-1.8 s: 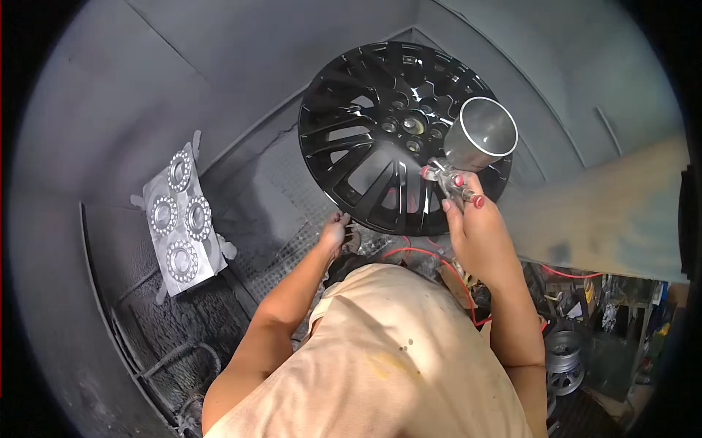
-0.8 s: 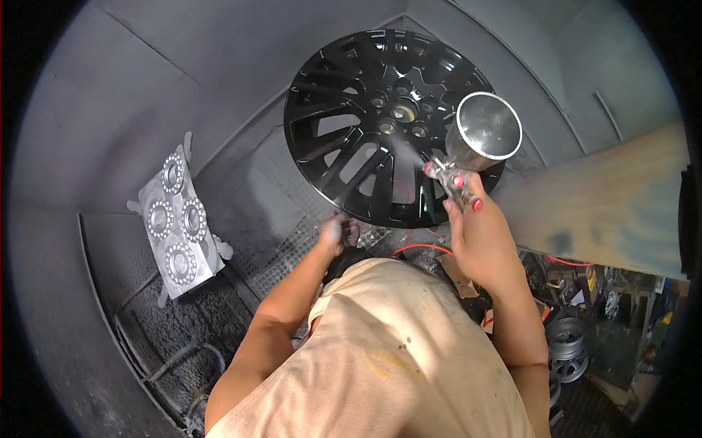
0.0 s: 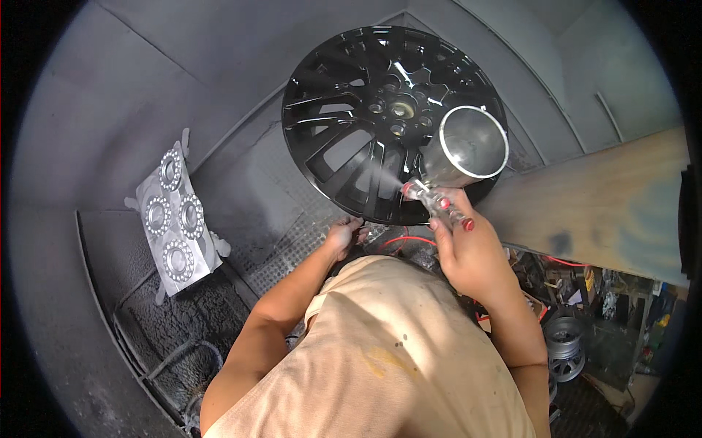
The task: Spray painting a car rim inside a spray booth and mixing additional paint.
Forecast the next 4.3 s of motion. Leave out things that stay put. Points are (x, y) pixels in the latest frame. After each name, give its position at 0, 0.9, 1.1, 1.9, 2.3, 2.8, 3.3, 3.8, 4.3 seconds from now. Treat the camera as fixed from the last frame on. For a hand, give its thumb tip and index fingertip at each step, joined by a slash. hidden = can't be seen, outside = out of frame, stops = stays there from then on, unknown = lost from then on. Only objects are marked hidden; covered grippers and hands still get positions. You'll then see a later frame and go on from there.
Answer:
metal spray gun with paint cup: (448, 181) (428, 187) (456, 169) (454, 175) (441, 184) (452, 172) (419, 209) (452, 159) (424, 196)
left hand: (358, 218)/(360, 219) (357, 216)/(361, 218) (348, 216)/(354, 215) (358, 219)/(361, 221) (335, 207)/(337, 205) (361, 223)/(361, 220) (339, 214)/(341, 212) (361, 228)/(363, 226) (353, 219)/(355, 215)
right hand: (435, 225)/(440, 200) (421, 230)/(423, 205) (443, 213)/(447, 191) (443, 218)/(443, 193) (436, 227)/(437, 203) (442, 215)/(443, 191) (419, 256)/(418, 232) (443, 201)/(445, 177) (418, 241)/(413, 220)

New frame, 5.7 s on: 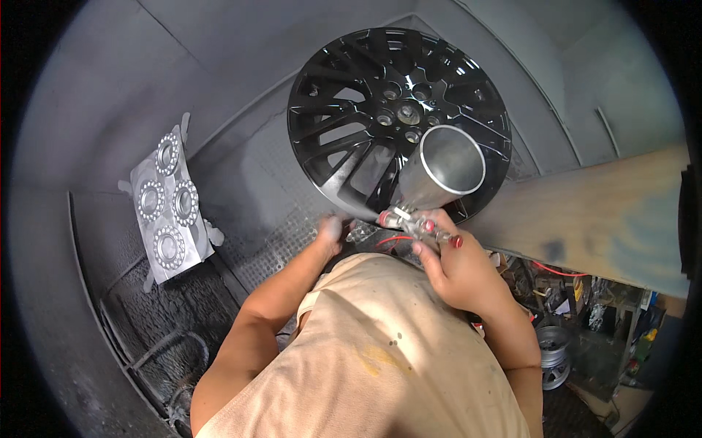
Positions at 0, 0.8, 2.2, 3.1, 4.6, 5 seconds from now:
glossy black car rim: (404, 123) (405, 121) (440, 135) (406, 119) (397, 117) (397, 114)
metal spray gun with paint cup: (428, 201) (453, 177) (501, 257) (450, 101) (503, 105) (474, 92)
left hand: (347, 213)/(347, 208) (348, 215)/(351, 210) (325, 282)/(326, 291) (303, 141)/(310, 139) (343, 221)/(348, 221) (316, 186)/(322, 185)
right hand: (421, 247)/(419, 221) (438, 220)/(443, 197) (481, 273)/(489, 258) (444, 141)/(450, 137) (490, 140)/(497, 125) (463, 133)/(466, 111)

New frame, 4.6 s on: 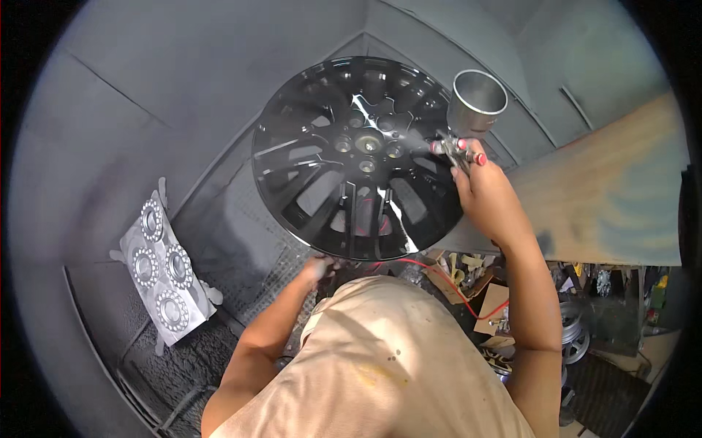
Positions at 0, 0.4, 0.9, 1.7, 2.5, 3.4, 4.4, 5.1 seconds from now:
glossy black car rim: (364, 153) (363, 154) (367, 157) (361, 154) (369, 152) (364, 153) (379, 154) (371, 157)
metal spray gun with paint cup: (465, 129) (433, 126) (458, 164) (341, 123) (365, 53) (517, 114) (498, 117) (495, 100)
left hand: (334, 257)/(338, 256) (301, 229)/(306, 226) (346, 253)/(350, 256) (308, 228)/(309, 223) (355, 257)/(359, 257) (354, 257)/(362, 260) (288, 216)/(298, 215) (296, 226)/(303, 224)
right hand: (457, 168)/(462, 151) (428, 171)/(428, 148) (456, 211)/(454, 192) (346, 170)/(346, 152) (366, 92)/(371, 78) (515, 148)/(518, 135) (498, 150)/(504, 139) (490, 132)/(498, 123)

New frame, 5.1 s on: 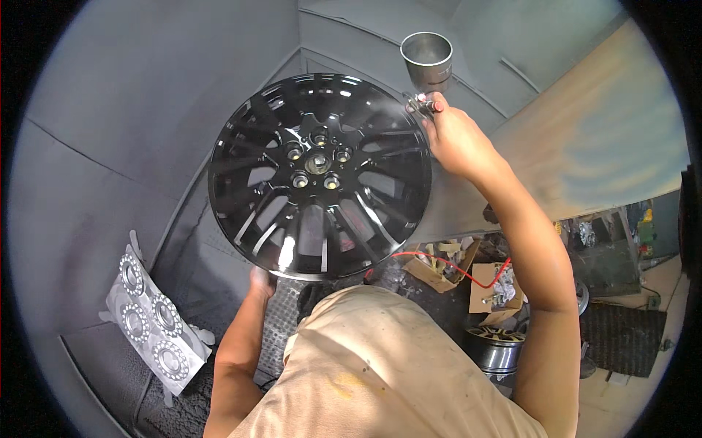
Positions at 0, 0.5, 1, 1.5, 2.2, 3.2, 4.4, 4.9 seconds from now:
glossy black car rim: (319, 171) (317, 168) (318, 168) (323, 169) (337, 172) (325, 174) (323, 169) (341, 172)
metal spray gun with paint cup: (428, 88) (399, 55) (429, 55) (492, 163) (480, 223) (446, 256) (489, 227) (489, 237)
left hand: (267, 253)/(274, 249) (265, 250)/(270, 245) (253, 231)/(256, 230) (325, 270)/(329, 269) (340, 268)/(342, 269) (358, 306)/(357, 304) (264, 257)/(274, 250) (360, 280)/(366, 271)
right hand: (429, 120)/(435, 109) (399, 87)/(401, 77) (411, 88)/(430, 96) (484, 195)/(488, 188) (472, 254)/(474, 239) (443, 287)/(439, 269) (479, 256)/(472, 250) (478, 260)/(473, 251)

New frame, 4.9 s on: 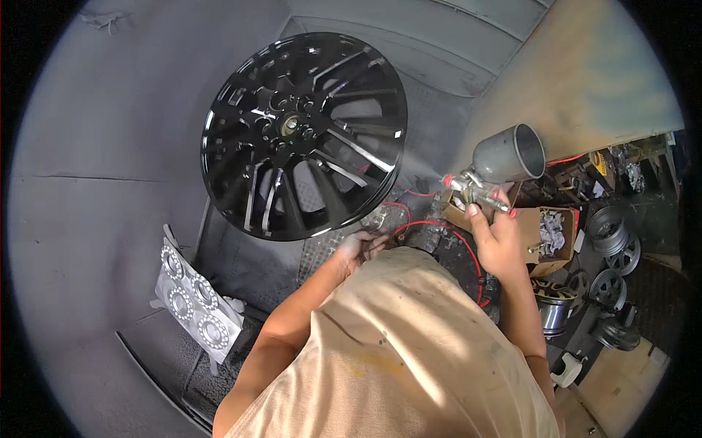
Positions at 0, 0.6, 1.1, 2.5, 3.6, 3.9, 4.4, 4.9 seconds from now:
glossy black car rim: (299, 132) (299, 133) (286, 135) (295, 198) stops
metal spray gun with paint cup: (487, 177) (452, 192) (444, 195) (428, 256) outside stops
left hand: (371, 236)/(378, 225) (334, 238)/(337, 228) (325, 226)/(340, 227) (525, 434)/(529, 419) outside outside (488, 396)/(486, 390) outside
right hand: (474, 209)/(470, 197) (440, 217)/(443, 199) (434, 219)/(439, 211) (448, 274)/(438, 270) outside outside outside outside

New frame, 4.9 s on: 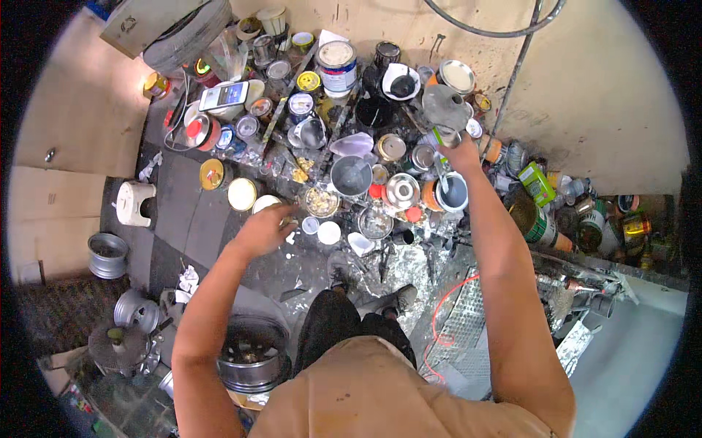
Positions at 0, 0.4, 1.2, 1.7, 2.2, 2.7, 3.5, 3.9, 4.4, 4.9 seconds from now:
lime green metal can: (446, 139) (510, 170) (577, 380) (622, 366) (626, 350) (630, 349) (646, 338) (649, 328) (648, 340) (645, 347)
white paper cone strainer: (352, 145) (354, 146) (561, 299) (624, 313) stops
left hand: (293, 228)/(296, 210) (329, 162)/(342, 150) (536, 300)/(547, 299) (618, 308)/(620, 308) (612, 311)/(612, 311) (610, 308)/(613, 306) (421, 332)/(425, 323) (376, 305)/(377, 295) (287, 289)/(285, 286) (313, 277)/(313, 276)
right hand: (440, 149)/(460, 133) (515, 188)/(533, 178) (567, 384)/(586, 384) (614, 364)/(634, 359) (617, 341)/(638, 329) (618, 341)/(638, 326) (629, 329)/(634, 314) (630, 321)/(632, 305) (630, 329)/(635, 311) (635, 333)/(645, 311)

